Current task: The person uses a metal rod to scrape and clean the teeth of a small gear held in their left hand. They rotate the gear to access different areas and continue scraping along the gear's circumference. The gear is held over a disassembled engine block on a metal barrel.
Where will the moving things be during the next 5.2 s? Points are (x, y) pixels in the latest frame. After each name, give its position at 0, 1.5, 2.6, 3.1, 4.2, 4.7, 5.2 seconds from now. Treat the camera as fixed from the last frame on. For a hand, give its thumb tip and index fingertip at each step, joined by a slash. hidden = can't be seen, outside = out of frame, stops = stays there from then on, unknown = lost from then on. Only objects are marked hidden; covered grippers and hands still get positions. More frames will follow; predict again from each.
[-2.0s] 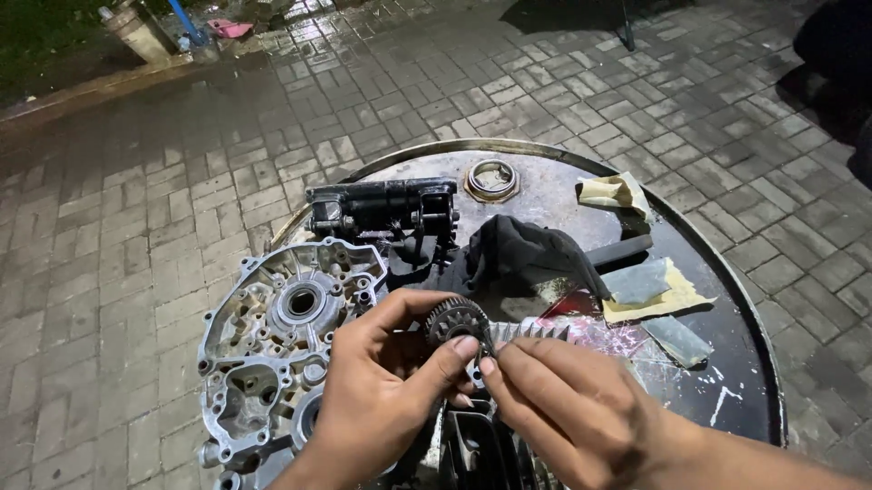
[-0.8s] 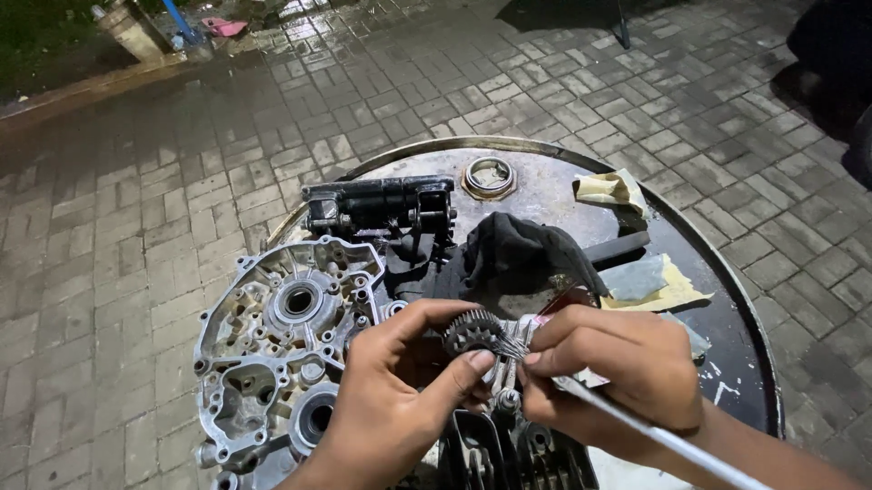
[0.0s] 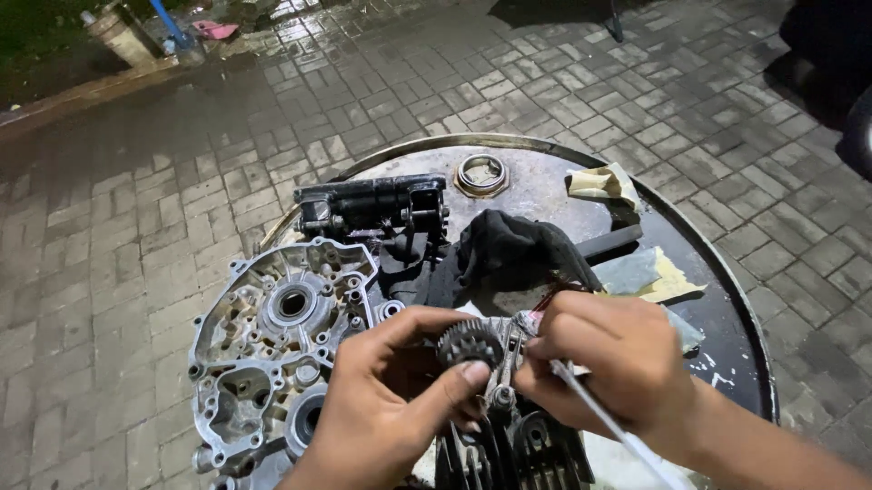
small dark metal gear: (470, 347) (459, 330) (473, 341) (487, 354) stops
metal rod with wire bristle tip: (608, 421) (628, 394) (672, 407) (661, 379) (656, 360) (665, 373) (670, 371)
left hand: (486, 368)/(478, 335) (468, 341)/(469, 320) (487, 360)/(487, 321) (496, 372)/(494, 326) (500, 373)/(492, 329) stops
right hand: (522, 343)/(545, 357) (493, 360)/(502, 342) (518, 355)/(523, 346) (512, 367)/(520, 367) (512, 362)/(520, 362) (520, 361)/(523, 356) (518, 370)/(527, 370)

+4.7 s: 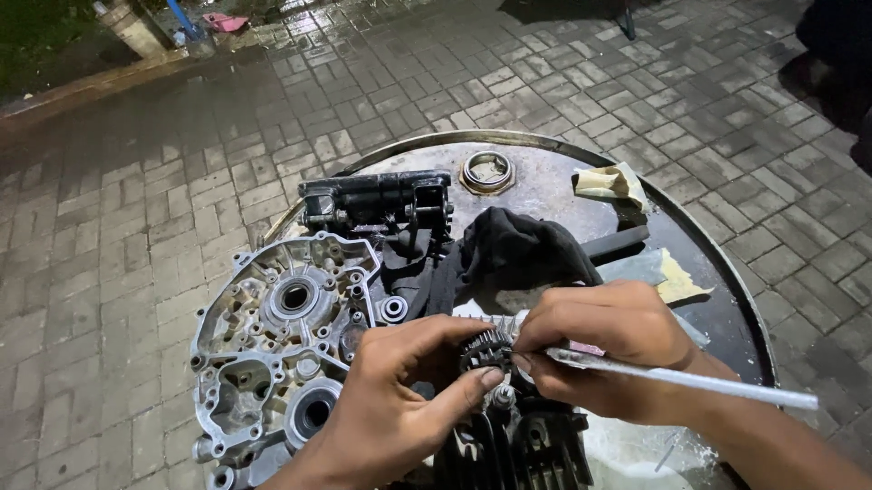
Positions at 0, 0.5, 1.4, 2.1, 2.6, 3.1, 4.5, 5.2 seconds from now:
small dark metal gear: (485, 351) (485, 352) (479, 356) (480, 353) (477, 346) (477, 345) (479, 369) (473, 371)
metal rod with wire bristle tip: (664, 376) (668, 373) (669, 364) (661, 377) (651, 390) (676, 395) (633, 340) (618, 394)
left hand: (500, 375)/(497, 325) (499, 376)/(495, 327) (488, 373)/(501, 307) (487, 375)/(481, 314) (486, 361)/(480, 323) (488, 358)/(466, 305) (494, 391)/(482, 339) (492, 391)/(483, 346)
right hand: (517, 359)/(520, 354) (515, 368)/(524, 368) (527, 323)/(530, 315) (513, 371)/(519, 361) (507, 349)/(522, 349) (528, 332)/(541, 340) (507, 372)/(530, 378) (506, 376)/(513, 376)

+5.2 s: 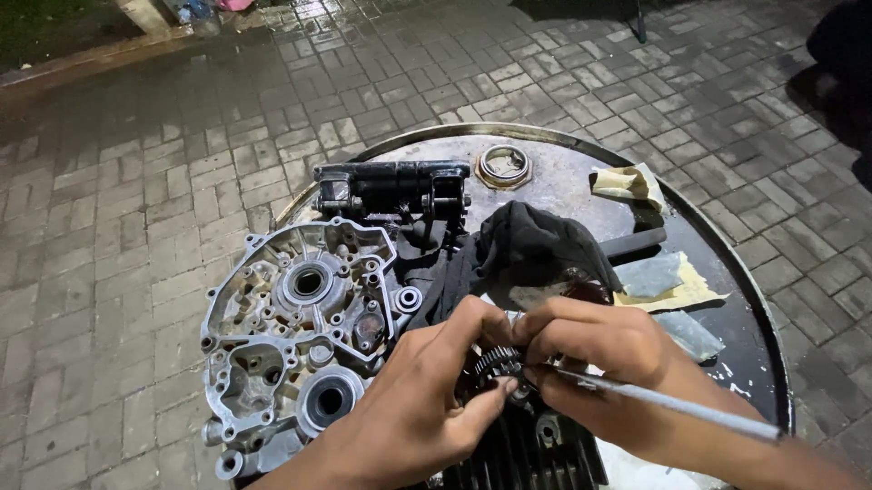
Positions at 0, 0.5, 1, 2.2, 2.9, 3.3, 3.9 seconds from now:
small dark metal gear: (496, 366) (505, 356) (504, 343) (515, 352) (503, 340) (502, 337) (508, 357)
metal rod with wire bristle tip: (647, 396) (704, 389) (705, 396) (672, 370) (575, 436) (643, 405) (648, 348)
left hand: (514, 387)/(508, 341) (517, 379)/(498, 326) (508, 363)/(502, 310) (524, 371)/(525, 330) (507, 359)/(509, 318) (506, 360)/(509, 320) (516, 375)/(524, 341)
right hand: (530, 372)/(538, 373) (551, 372)/(559, 373) (541, 373)/(549, 352) (534, 365)/(544, 365) (525, 354)/(528, 350) (524, 352)/(518, 345) (538, 368)/(537, 368)

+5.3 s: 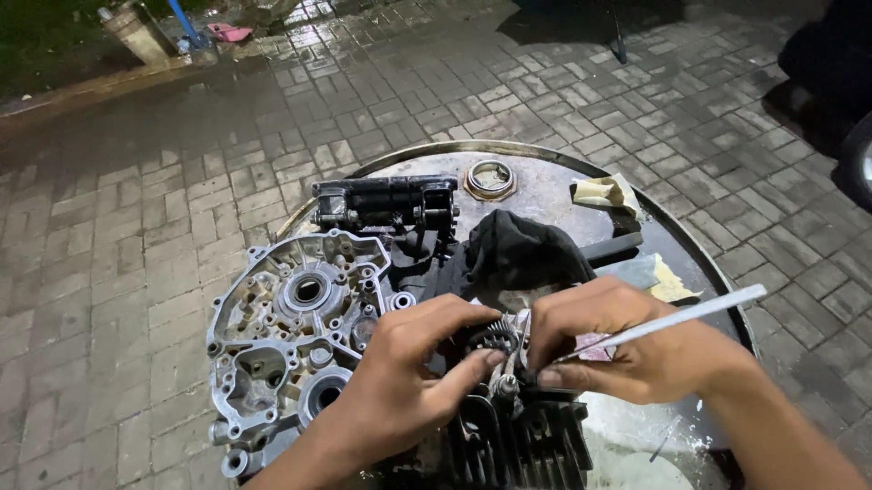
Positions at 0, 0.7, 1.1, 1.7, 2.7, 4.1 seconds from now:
small dark metal gear: (493, 340) (487, 327) (484, 321) (487, 316) (486, 323) (490, 309)
metal rod with wire bristle tip: (650, 327) (615, 406) (673, 326) (631, 389) (647, 358) (595, 298)
left hand: (503, 358)/(503, 321) (489, 348)/(491, 307) (494, 344)/(486, 302) (488, 337)/(479, 302) (490, 342)/(479, 313) (489, 332)/(500, 301)
right hand: (536, 383)/(536, 382) (507, 342)/(502, 331) (541, 331)/(538, 312) (510, 330)/(514, 324) (515, 338)/(518, 330) (515, 287)/(520, 281)

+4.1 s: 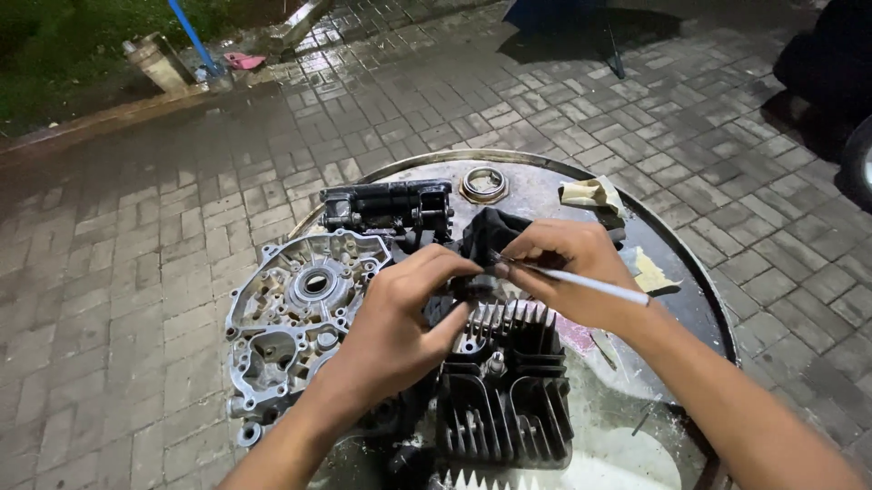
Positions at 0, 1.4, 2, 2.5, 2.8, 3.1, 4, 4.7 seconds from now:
small dark metal gear: (473, 286) (476, 282) (474, 281) (474, 287) (472, 295) (476, 299) (479, 297) (497, 312)
metal rod with wire bristle tip: (570, 278) (609, 254) (613, 254) (626, 250) (615, 257) (617, 250) (626, 250) (628, 258)
left hand: (473, 306)/(481, 278) (458, 312)/(494, 245) (464, 313)/(493, 241) (458, 317)/(500, 250) (457, 323)/(499, 249) (459, 325)/(505, 254) (464, 317)/(512, 259) (485, 334)/(520, 283)
right hand: (499, 270)/(503, 265) (532, 263)/(527, 266) (532, 260)/(542, 266) (556, 271)/(558, 270) (535, 263)/(542, 269) (533, 259)/(537, 263) (537, 257)/(549, 267) (537, 249)/(552, 271)

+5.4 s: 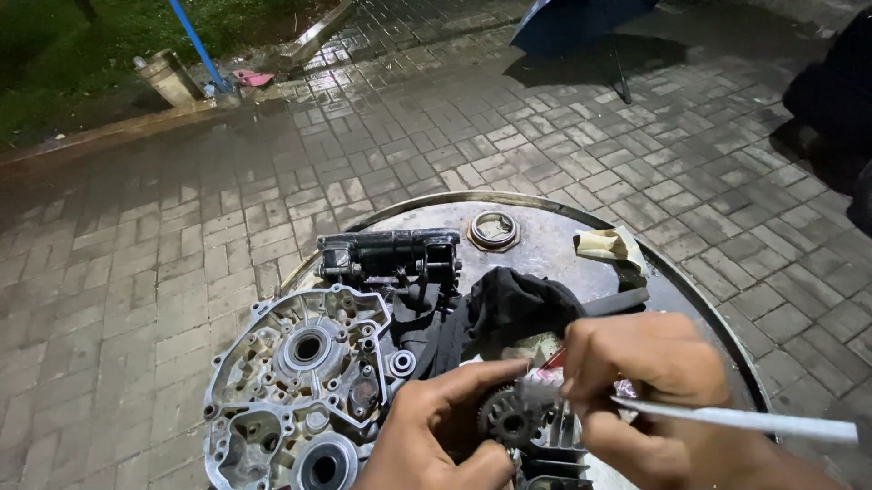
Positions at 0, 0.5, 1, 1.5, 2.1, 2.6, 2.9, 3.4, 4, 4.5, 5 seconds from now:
small dark metal gear: (510, 415) (499, 407) (498, 403) (497, 406) (501, 413) (496, 401) (494, 394) (497, 393) (502, 398) stops
metal rod with wire bristle tip: (688, 414) (641, 453) (643, 438) (671, 390) (676, 391) (662, 391) (658, 394) (660, 393) (678, 362) (685, 387) (694, 400)
left hand: (499, 443)/(541, 369) (484, 449)/(530, 367) (488, 448)/(526, 362) (488, 449)/(531, 368) (490, 445)/(533, 382) (487, 434)/(526, 365) (490, 421)/(522, 355) (492, 424)/(524, 360) (518, 409)/(530, 361) (517, 405)/(522, 370) (516, 416)/(525, 369)
right hand: (580, 394)/(591, 409) (550, 424)/(589, 441) (529, 401)/(537, 380) (530, 406)/(554, 405) (524, 413)/(578, 405) (519, 395)/(563, 393) (514, 387)/(554, 389) (518, 378)/(543, 378) (546, 384)/(563, 366) (546, 424)/(585, 408) (533, 401)/(577, 403)

